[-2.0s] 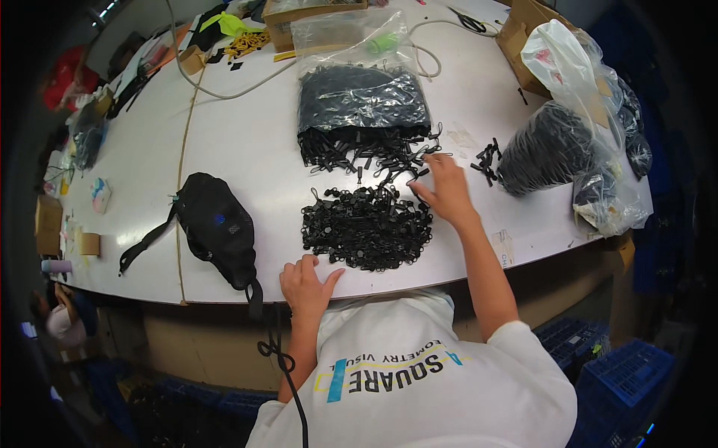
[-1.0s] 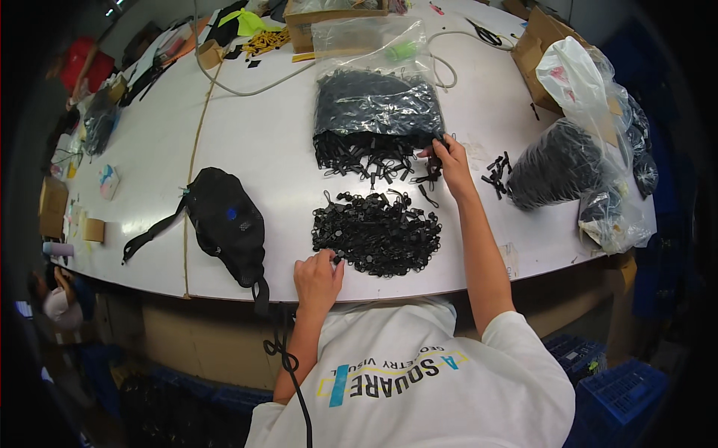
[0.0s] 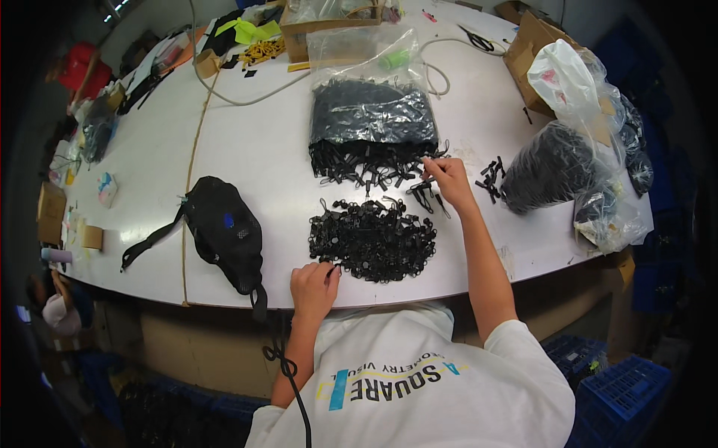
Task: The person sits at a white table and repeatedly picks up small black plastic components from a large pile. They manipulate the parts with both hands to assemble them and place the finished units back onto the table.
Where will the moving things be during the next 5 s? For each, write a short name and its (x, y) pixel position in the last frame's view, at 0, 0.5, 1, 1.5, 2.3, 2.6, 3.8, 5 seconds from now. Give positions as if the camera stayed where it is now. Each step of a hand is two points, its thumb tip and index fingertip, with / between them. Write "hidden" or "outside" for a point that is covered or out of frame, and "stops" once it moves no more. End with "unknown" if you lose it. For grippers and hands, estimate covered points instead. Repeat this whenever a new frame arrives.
bunch of black corded zipper pulls: (435, 166) (429, 174) (416, 189) (386, 242) (374, 265) (370, 259) (368, 271) (364, 281)
small black zipper slider: (335, 265) (334, 264) (340, 263) (346, 252) (365, 263) (364, 256) (357, 261) (358, 279)
left hand: (335, 270)/(332, 272) (333, 262)/(330, 261) (337, 258)/(334, 259) (347, 251)/(343, 253) (364, 264)/(359, 268) (362, 258)/(360, 270) (351, 259)/(356, 254) (366, 285)/(361, 281)
right hand: (424, 159)/(427, 177) (419, 173)/(426, 182) (414, 194)/(416, 187) (379, 240)/(384, 240) (381, 273)/(382, 271) (368, 269)/(370, 259) (359, 277)/(366, 273) (366, 289)/(374, 285)

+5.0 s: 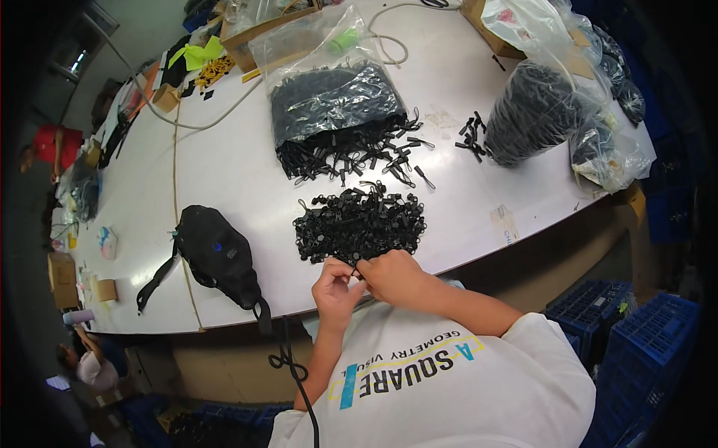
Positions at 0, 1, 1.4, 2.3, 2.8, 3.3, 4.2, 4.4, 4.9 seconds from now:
bunch of black corded zipper pulls: (359, 272) (373, 281) (445, 206) (397, 251) (349, 273) (357, 275) (366, 281) stops
small black zipper slider: hidden hidden (330, 269) (329, 262) (342, 272) (350, 274) (353, 275) stops
left hand: (361, 277)/(354, 274) (351, 279)/(346, 287) (321, 267)/(323, 273) (330, 270)/(323, 269) (336, 273)/(333, 275) (347, 274)/(346, 281) (345, 270)/(351, 267) (349, 273)/(350, 267) (351, 281)/(354, 269)
right hand: (363, 280)/(370, 274) (377, 285)/(388, 279) (446, 177)/(432, 178) (382, 252)/(383, 257) (355, 281)/(352, 273) (368, 286)/(365, 281) (360, 288)/(365, 280) (360, 285)/(363, 278) (363, 284)/(373, 279)

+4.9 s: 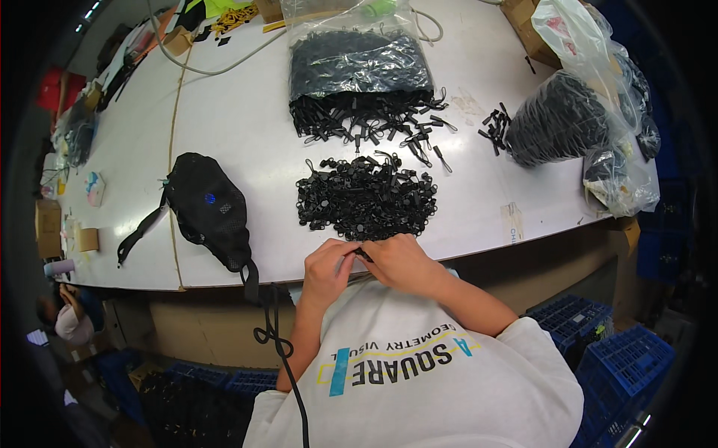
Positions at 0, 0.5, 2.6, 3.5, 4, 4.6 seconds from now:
bunch of black corded zipper pulls: (365, 255) (368, 253) (364, 251) (468, 205) (434, 212) (401, 231)
left hand: (349, 255)/(355, 243) (350, 254)/(356, 242) (354, 247)/(353, 254) (322, 240)/(306, 234) (318, 235)/(308, 230) (317, 239)/(311, 239)
right hand: (362, 259)/(374, 255) (364, 258)/(376, 254) (363, 262)/(375, 258) (464, 180)/(457, 181) (416, 203)/(407, 204) (390, 227)/(396, 232)

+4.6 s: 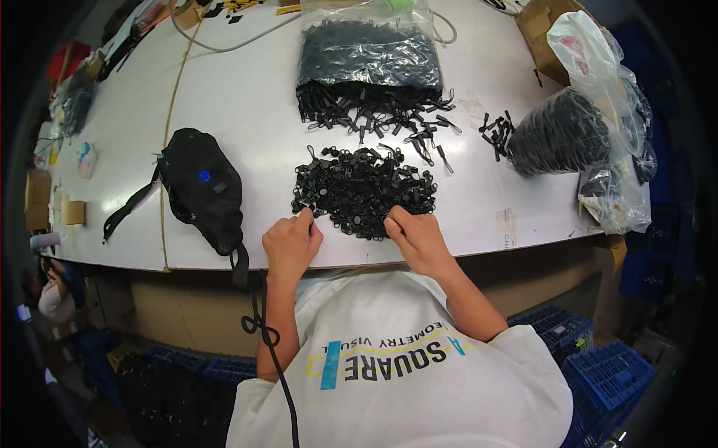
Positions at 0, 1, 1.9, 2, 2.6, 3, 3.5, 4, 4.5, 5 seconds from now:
bunch of black corded zipper pulls: (399, 226) (365, 257) (379, 271) (377, 272) (376, 252) (369, 253) (374, 255) (382, 247) (379, 250) (371, 248)
small black zipper slider: (311, 221) (357, 256) (361, 271) (360, 272) (363, 250) (363, 251) (350, 241) (369, 234) (366, 238) (365, 244)
left hand: (311, 227)/(306, 228) (344, 256)/(349, 251) (355, 278)/(357, 272) (355, 278)/(358, 272) (362, 248)/(364, 256) (361, 250)/(364, 257) (352, 241)/(351, 244) (363, 231)/(369, 225) (360, 237)/(360, 231) (358, 249)/(363, 238)
right hand: (388, 222)/(394, 228) (365, 256)/(364, 254) (363, 282)/(377, 283) (362, 283)/(377, 284) (368, 256)/(380, 249) (368, 264)/(383, 256) (368, 262)/(388, 259) (369, 253)/(375, 247) stops

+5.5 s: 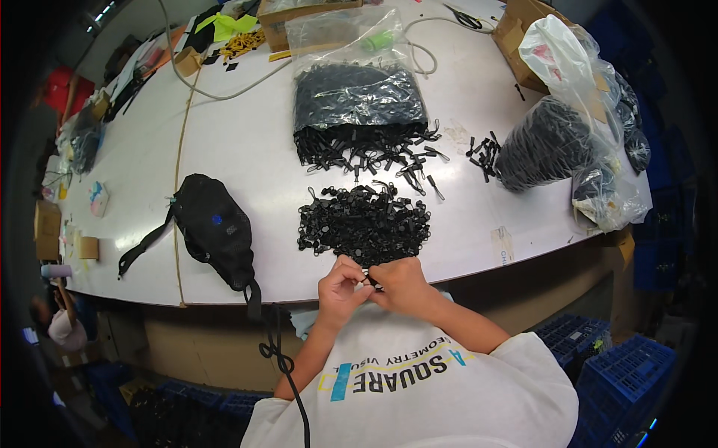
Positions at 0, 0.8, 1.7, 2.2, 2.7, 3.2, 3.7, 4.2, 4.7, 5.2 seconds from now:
bunch of black corded zipper pulls: (372, 280) (376, 284) (447, 235) (443, 230) (375, 258) (372, 271) (384, 283) (372, 287) (369, 293) (371, 285)
small black zipper slider: hidden hidden hidden (316, 247) (356, 261) (368, 275) (367, 280) (367, 286) (365, 292) (364, 278)
left hand: (369, 283)/(363, 279) (367, 281)/(359, 287) (330, 264)/(320, 265) (313, 253)/(309, 249) (349, 263)/(349, 258) (357, 276)/(361, 270) (364, 285)/(364, 281) (358, 276)/(362, 283) (358, 284)/(360, 292) (359, 274)/(364, 270)
right hand: (367, 287)/(377, 282) (377, 289)/(392, 289) (429, 231)/(430, 230) (439, 215)/(428, 214) (374, 262)/(378, 257) (380, 276)/(374, 272) (374, 295)/(374, 288) (371, 298)/(386, 288) (370, 303)/(383, 295) (373, 294)/(377, 287)

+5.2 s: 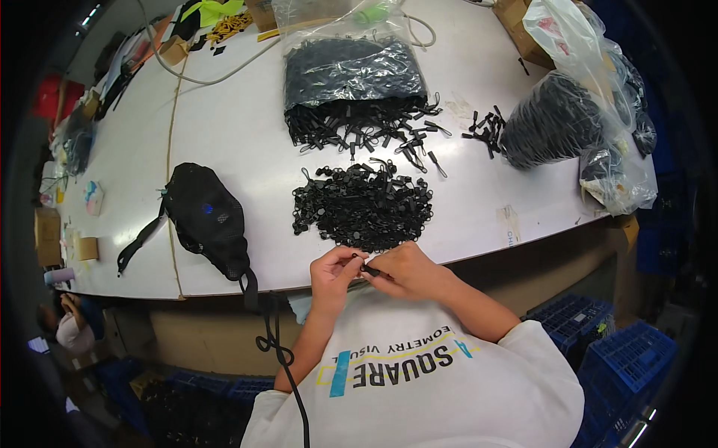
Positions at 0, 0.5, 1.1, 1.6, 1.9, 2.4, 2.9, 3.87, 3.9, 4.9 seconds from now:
bunch of black corded zipper pulls: (370, 270) (369, 269) (371, 275) (383, 262) (371, 268) (371, 283) (480, 207) (373, 246) (373, 246) (367, 260)
small black zipper slider: (362, 262) (366, 267) (364, 274) (366, 259) (366, 267) (353, 280) hidden hidden hidden hidden
small black zipper slider: hidden hidden hidden hidden hidden hidden (298, 230) (353, 249) (355, 249) (364, 257)
left hand: (358, 258)/(362, 254) (360, 268)/(364, 259) (371, 279)/(362, 275) (362, 257)/(359, 258) (362, 262)/(363, 262) (348, 275)/(344, 278) (302, 234)/(285, 231) (351, 249)/(347, 248) (353, 249)/(349, 249) (360, 251)/(358, 264)
right hand: (372, 280)/(376, 272) (372, 273)/(380, 270) (371, 283)/(381, 278) (372, 267)/(384, 270) (374, 276)/(387, 275) (375, 293)/(389, 287) (482, 188)/(468, 178) (375, 252)/(375, 244) (374, 252)/(374, 244) (369, 271)/(377, 263)

